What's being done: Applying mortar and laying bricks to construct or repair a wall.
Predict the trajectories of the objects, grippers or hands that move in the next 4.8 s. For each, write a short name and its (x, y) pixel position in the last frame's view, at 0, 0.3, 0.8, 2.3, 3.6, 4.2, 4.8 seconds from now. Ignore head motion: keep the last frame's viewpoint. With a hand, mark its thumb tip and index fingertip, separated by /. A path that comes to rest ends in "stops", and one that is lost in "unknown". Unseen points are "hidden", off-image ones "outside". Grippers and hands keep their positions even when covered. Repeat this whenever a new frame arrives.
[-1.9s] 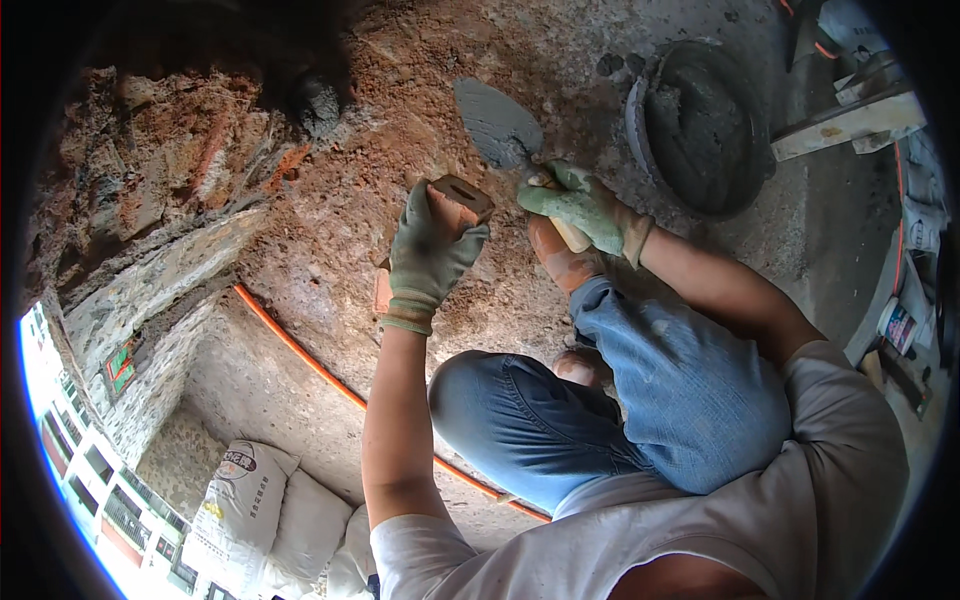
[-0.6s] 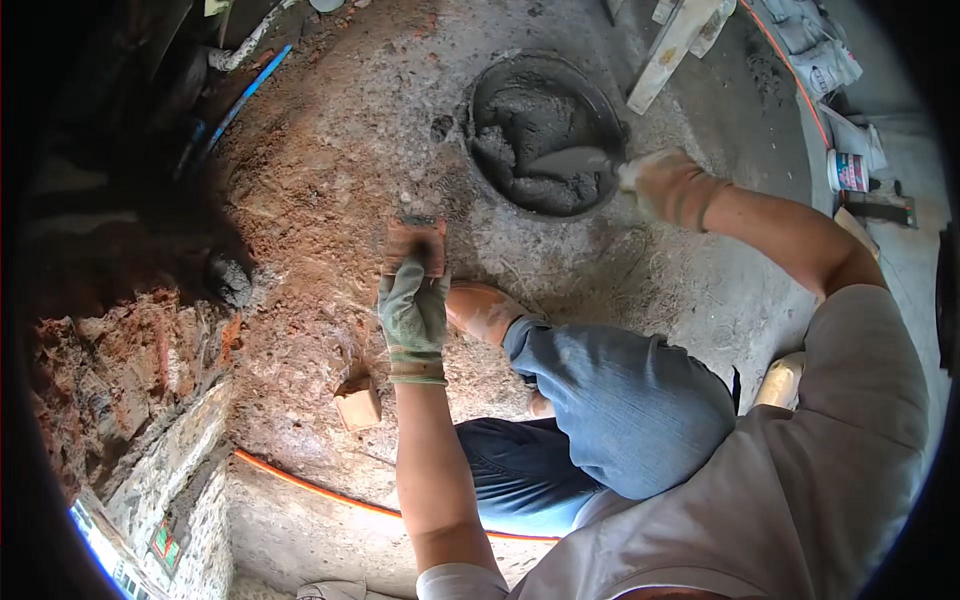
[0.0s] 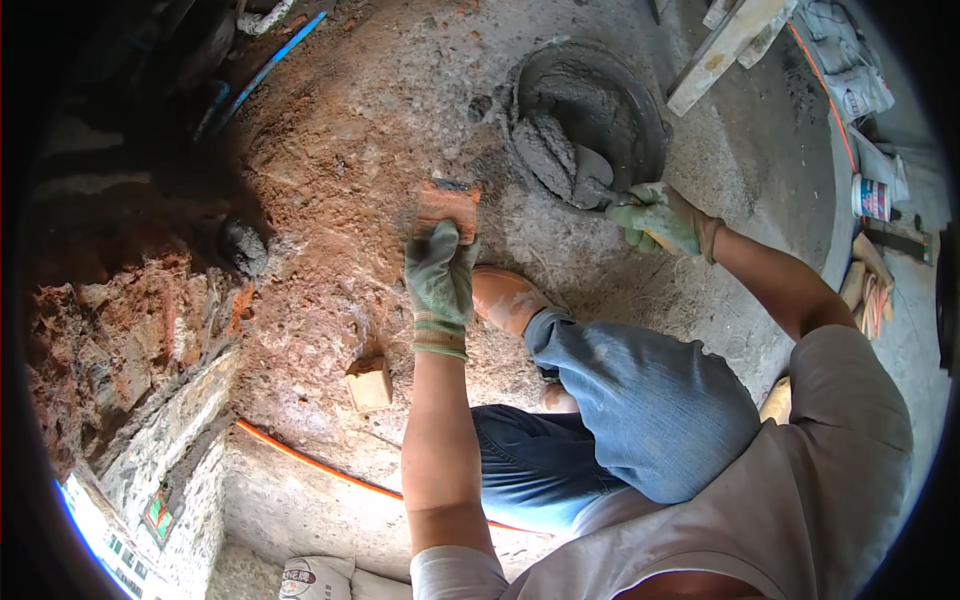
steel trowel with wooden handle: (594, 183) (599, 176) (585, 133) (417, 220) stops
red clay brick piece: (447, 213) (451, 202) (466, 168) (306, 250) (191, 246) (201, 253) (197, 238)
left hand: (444, 229)/(435, 218) (449, 223)/(439, 211) (475, 180)/(467, 176) (353, 252)/(360, 248) unknown
right hand: (617, 217)/(623, 220) (625, 219)/(618, 217) (619, 217)/(606, 196) (444, 220)/(437, 188) (233, 250)/(226, 240) (243, 243)/(237, 245) (399, 257)/(385, 210)

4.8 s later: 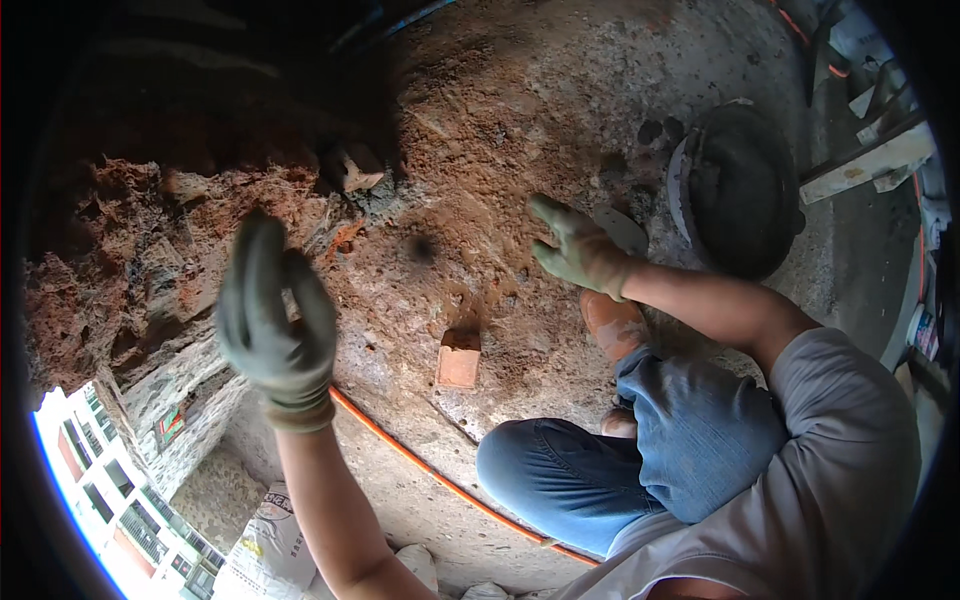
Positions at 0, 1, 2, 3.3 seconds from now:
steel trowel with wooden handle: (619, 235) (455, 146) (424, 138) (425, 139)
left hand: (276, 259)/(262, 225) (357, 210)/(334, 169) (391, 234)/(378, 187) (377, 182)/(327, 151)
right hand: (534, 252)/(532, 200) (471, 217)/(458, 188) (429, 183)/(424, 163) (415, 184)/(414, 192)

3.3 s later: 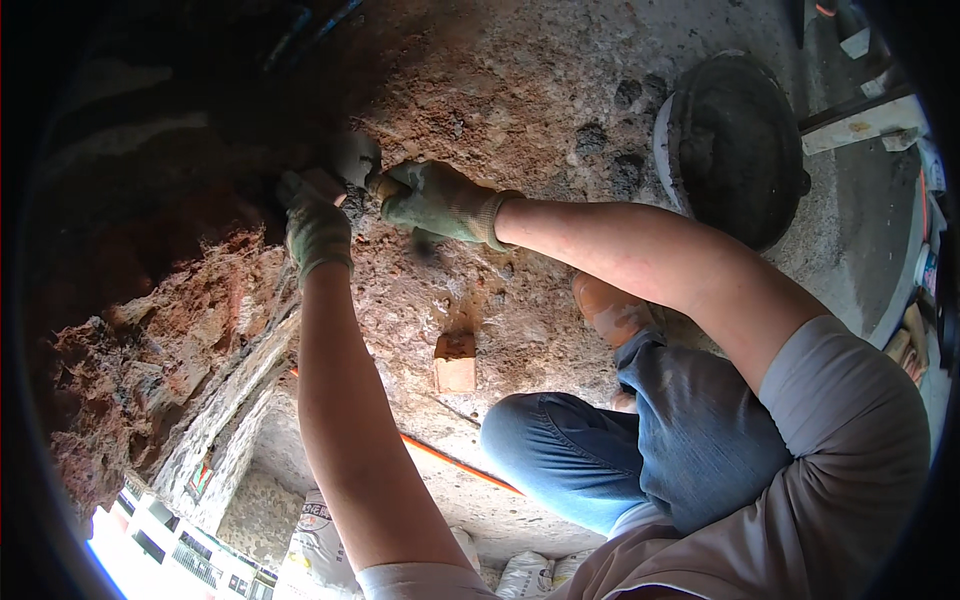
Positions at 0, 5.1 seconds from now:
steel trowel with wooden handle: (363, 165) (747, 191)
left hand: (345, 190)/(286, 170) (70, 282)/(55, 263)
right hand: (378, 196)/(380, 200) (755, 254)/(758, 245)

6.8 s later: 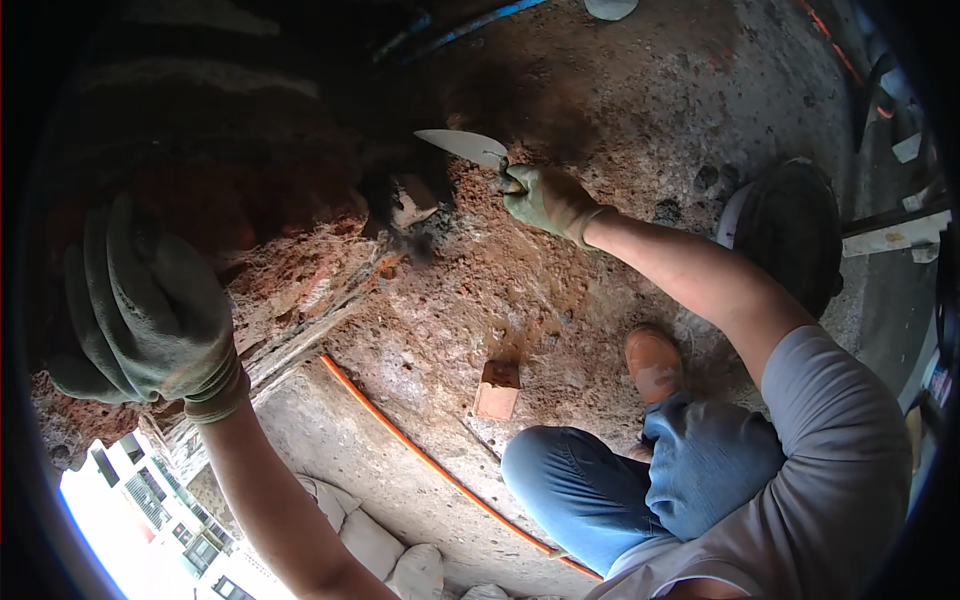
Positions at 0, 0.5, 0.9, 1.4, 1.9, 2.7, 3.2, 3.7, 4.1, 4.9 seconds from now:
steel trowel with wooden handle: (480, 153) (458, 182) (469, 172) (480, 143) (459, 181) (466, 144) (799, 267) (779, 313) (788, 313) (535, 233)
left hand: (144, 229)/(123, 203) (149, 221)/(132, 197) (148, 213)/(133, 191) (151, 203)/(134, 182) (141, 221)/(118, 192) (143, 221)/(122, 197) unknown
right hand: (508, 195)/(508, 190) (475, 227)/(484, 230) (507, 217)/(508, 222) (504, 184)/(501, 172) (463, 222)/(468, 225) (483, 228)/(476, 222) (805, 322)/(805, 311) (783, 354)/(792, 348) (796, 342)/(777, 341) (535, 301)/(547, 307)

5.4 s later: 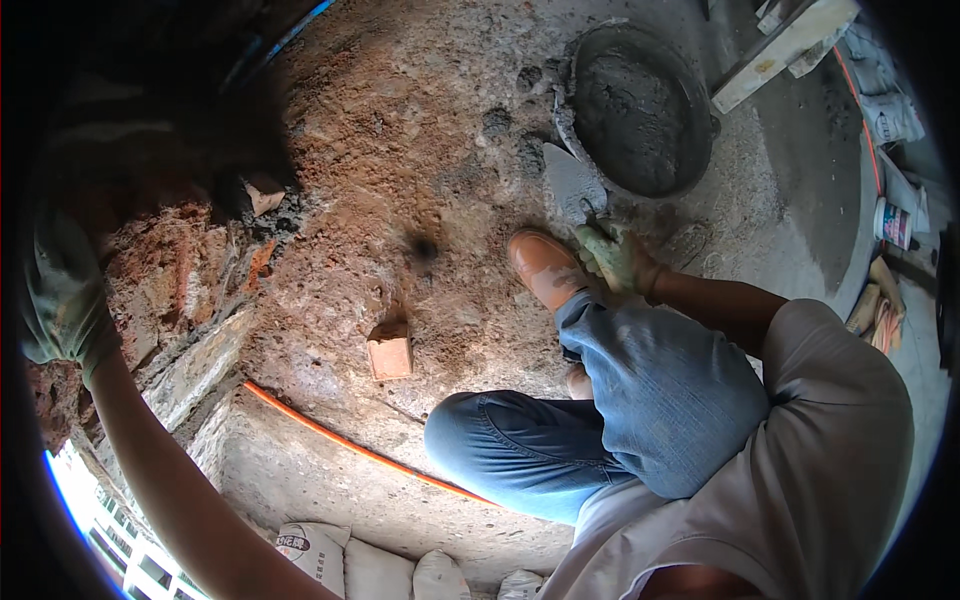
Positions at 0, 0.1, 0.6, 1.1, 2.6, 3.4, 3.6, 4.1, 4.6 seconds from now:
steel trowel with wooden handle: (579, 195) (577, 210) (488, 139) (672, 146) (602, 156) (684, 174) (647, 150) (639, 113) (661, 144)
right hand: (582, 234)/(583, 244) (583, 245)/(581, 255) (494, 159)/(489, 173) (678, 185)/(683, 180) (599, 156)/(576, 180) (709, 203)/(714, 199) (668, 151)/(674, 167) (674, 150)/(683, 148) (727, 168)/(731, 169)

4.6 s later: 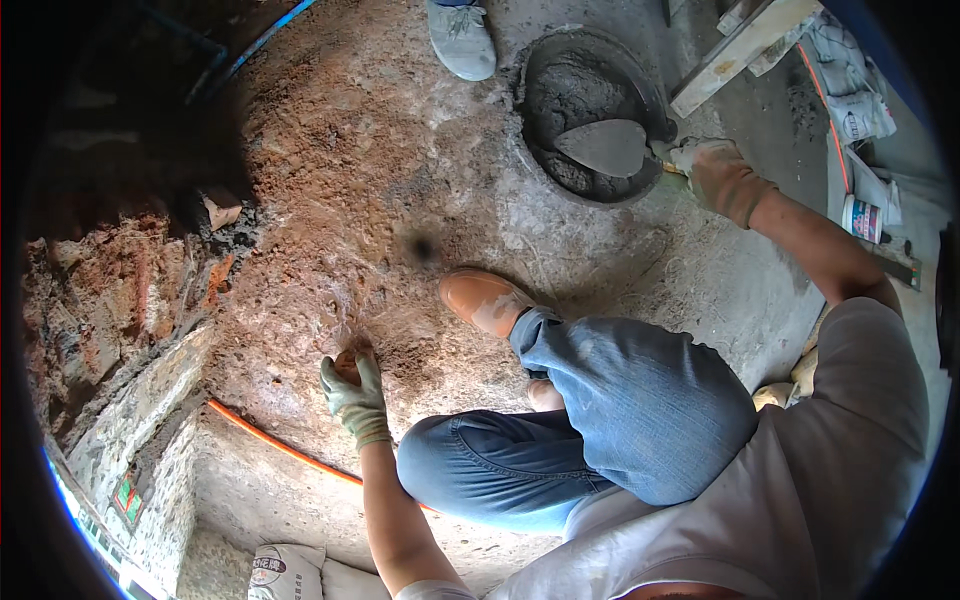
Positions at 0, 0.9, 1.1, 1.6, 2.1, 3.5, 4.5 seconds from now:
steel trowel with wooden handle: (618, 148) (399, 199) (288, 226) (229, 214) (239, 207) (249, 237) (604, 160)
left hand: (365, 358)/(323, 357) (368, 354)/(343, 351) (375, 361)/(344, 357) (374, 355)/(345, 352) (374, 355)/(346, 352) (372, 350)/(345, 347) (375, 366)/(327, 356)
right hand: (686, 170)/(691, 171) (458, 210)/(451, 192) (337, 224)/(324, 215) (283, 209)/(284, 205) (281, 203)/(281, 191) (320, 241)/(301, 217) (644, 199)/(652, 190)

